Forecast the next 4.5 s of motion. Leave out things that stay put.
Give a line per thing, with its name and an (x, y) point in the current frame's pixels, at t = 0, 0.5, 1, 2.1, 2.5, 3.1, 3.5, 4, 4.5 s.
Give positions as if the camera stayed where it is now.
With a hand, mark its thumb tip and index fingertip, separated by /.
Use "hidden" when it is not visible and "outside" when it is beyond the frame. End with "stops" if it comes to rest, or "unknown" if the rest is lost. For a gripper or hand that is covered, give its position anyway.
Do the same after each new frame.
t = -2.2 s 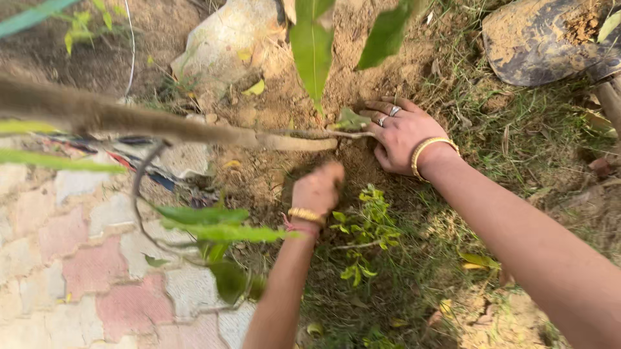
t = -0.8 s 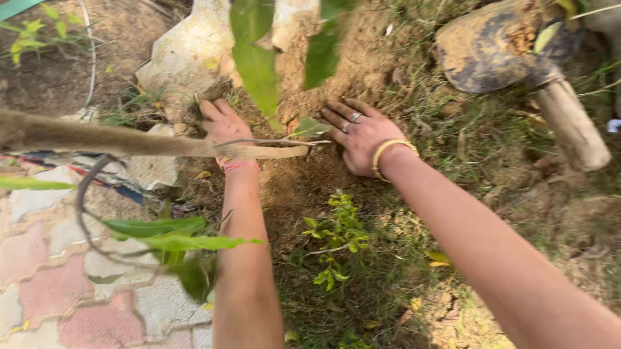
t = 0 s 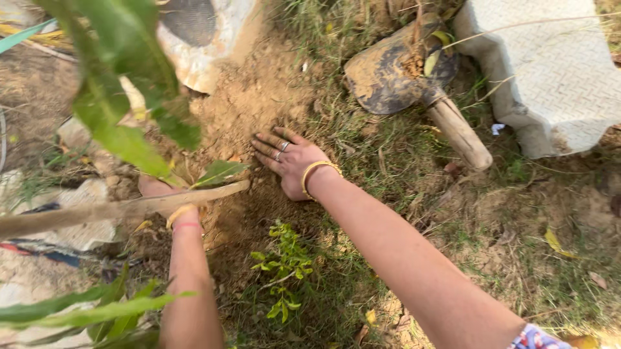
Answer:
clump of dry grass and leaves: hidden hidden (220, 201) (199, 269) (195, 244) (235, 241) (217, 272) (226, 266) (239, 249)
left hand: (164, 164)/(165, 165) (211, 192)/(214, 199) (228, 214)/(222, 211) (188, 266)/(176, 257) (188, 254)/(211, 254) (238, 248)/(245, 252) (218, 292)/(213, 290) (221, 283)/(220, 274) (272, 256)/(291, 219)
right hand: (282, 174)/(258, 151) (280, 173)/(259, 150) (286, 183)/(269, 161) (222, 276)/(208, 253) (211, 248)/(217, 242) (276, 250)/(272, 239) (252, 301)/(239, 255) (253, 215)/(249, 195) (324, 217)/(305, 196)

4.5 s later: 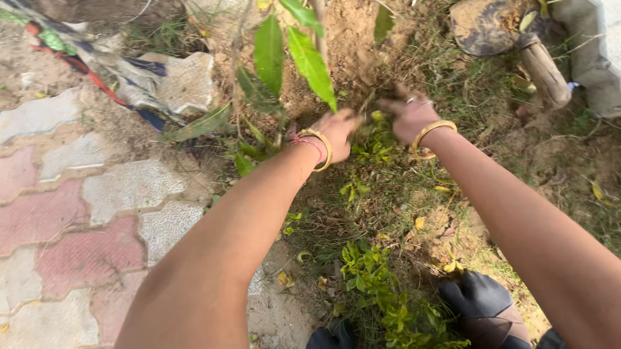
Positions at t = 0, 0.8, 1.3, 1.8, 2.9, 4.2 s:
clump of dry grass and leaves: (314, 131) (356, 90) (325, 99) hidden (347, 106) hidden
left hand: (340, 143)/(364, 114) (355, 133)/(350, 88) (325, 108)/(317, 105) (342, 119)/(331, 110) (351, 123)/(344, 105) (357, 98)/(355, 80)
right hand: (392, 118)/(377, 102) (360, 112)/(363, 114) (397, 137)/(404, 99) (428, 31)/(420, 31) (365, 90)/(370, 108) (395, 66)/(388, 65)

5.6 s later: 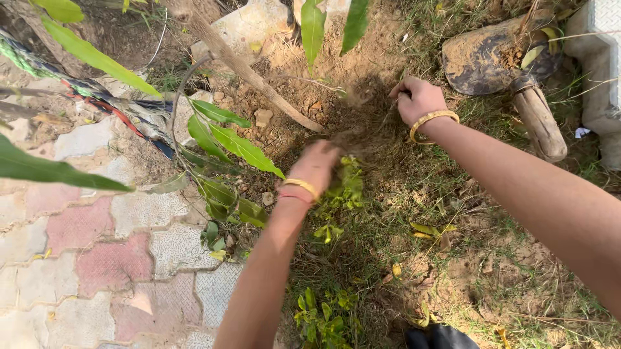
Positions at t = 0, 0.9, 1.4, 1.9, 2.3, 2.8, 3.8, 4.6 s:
clump of dry grass and leaves: hidden (289, 152) (308, 151) (316, 148) (316, 151) (313, 151) (312, 152) hidden
left hand: (329, 158)/(332, 149) (288, 159)/(272, 138) (317, 151)/(312, 150) (321, 155)/(313, 147) (321, 157)/(316, 149) (319, 158)/(315, 150) (318, 161)/(313, 152) (304, 140)/(296, 125)
right hand: (404, 96)/(397, 98) (366, 76)/(373, 66) (341, 90)/(341, 85) (380, 130)/(369, 119) (371, 117)/(372, 105) (317, 112)/(333, 95) (322, 125)/(304, 114) (351, 139)/(336, 120)

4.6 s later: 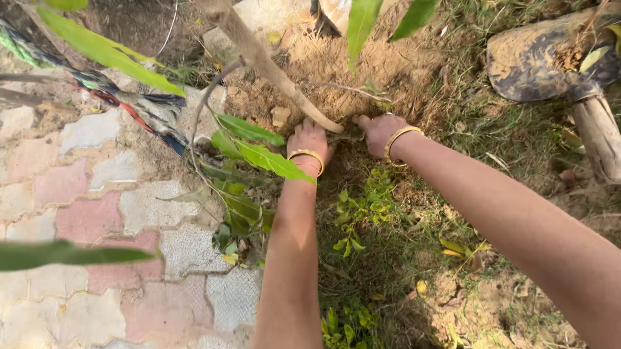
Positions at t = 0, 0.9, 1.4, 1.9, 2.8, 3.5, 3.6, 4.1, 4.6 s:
left hand: (326, 137)/(318, 121) (320, 178)/(323, 169) (382, 185)/(390, 160) (383, 191)/(401, 150) (350, 201)/(377, 177) (357, 116)/(364, 115) (349, 110)/(352, 104) (334, 169)/(326, 148) (360, 139)/(356, 135)
right hand: (378, 138)/(361, 117) (384, 138)/(395, 145) (414, 193)/(427, 142) (420, 127)/(433, 116) (417, 211)/(425, 175) (349, 175)/(365, 156) (355, 166)/(365, 154) (418, 79)/(436, 87) (387, 111)/(390, 123)

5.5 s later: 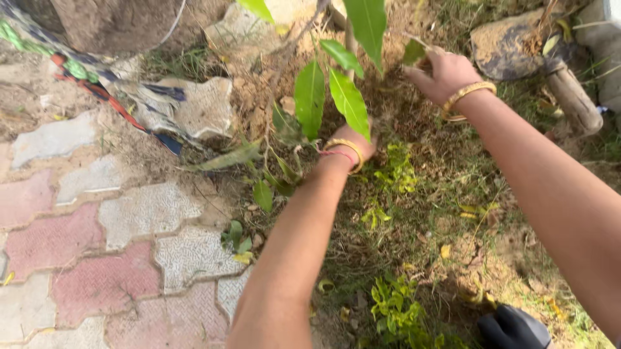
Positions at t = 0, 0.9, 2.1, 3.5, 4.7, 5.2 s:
left hand: (369, 138)/(369, 128) (369, 152)/(363, 152) (376, 143)/(370, 141) (374, 143)/(378, 130) (309, 197)/(312, 184) (303, 197)/(304, 180)
right hand: (407, 74)/(430, 71) (431, 109)/(425, 103) (413, 101)/(417, 92) (416, 103)/(410, 94) (369, 133)/(349, 131) (330, 153)/(328, 156)

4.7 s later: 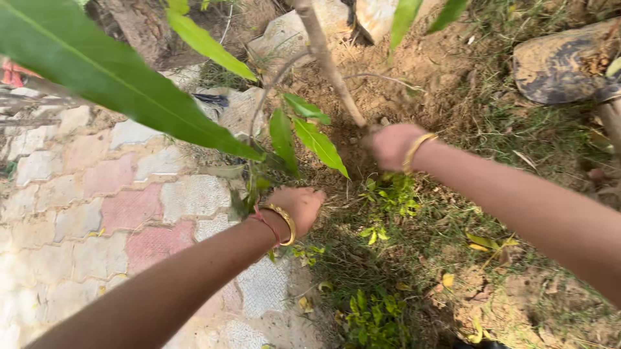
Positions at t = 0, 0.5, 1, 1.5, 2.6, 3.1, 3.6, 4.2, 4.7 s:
left hand: (313, 205)/(320, 193) (314, 203)/(318, 187) (318, 194)/(322, 180) (323, 201)/(347, 184) (322, 167)/(316, 144) (324, 183)/(319, 164) (333, 181)/(332, 173) (338, 139)/(332, 142) (360, 138)/(344, 94)
right hand: (382, 152)/(366, 146) (346, 165)/(346, 166) (360, 159)/(374, 164) (388, 150)/(399, 138) (385, 144)/(381, 138) (388, 136)/(385, 122) (363, 156)/(362, 151) (391, 140)/(393, 110) (386, 142)/(393, 124)

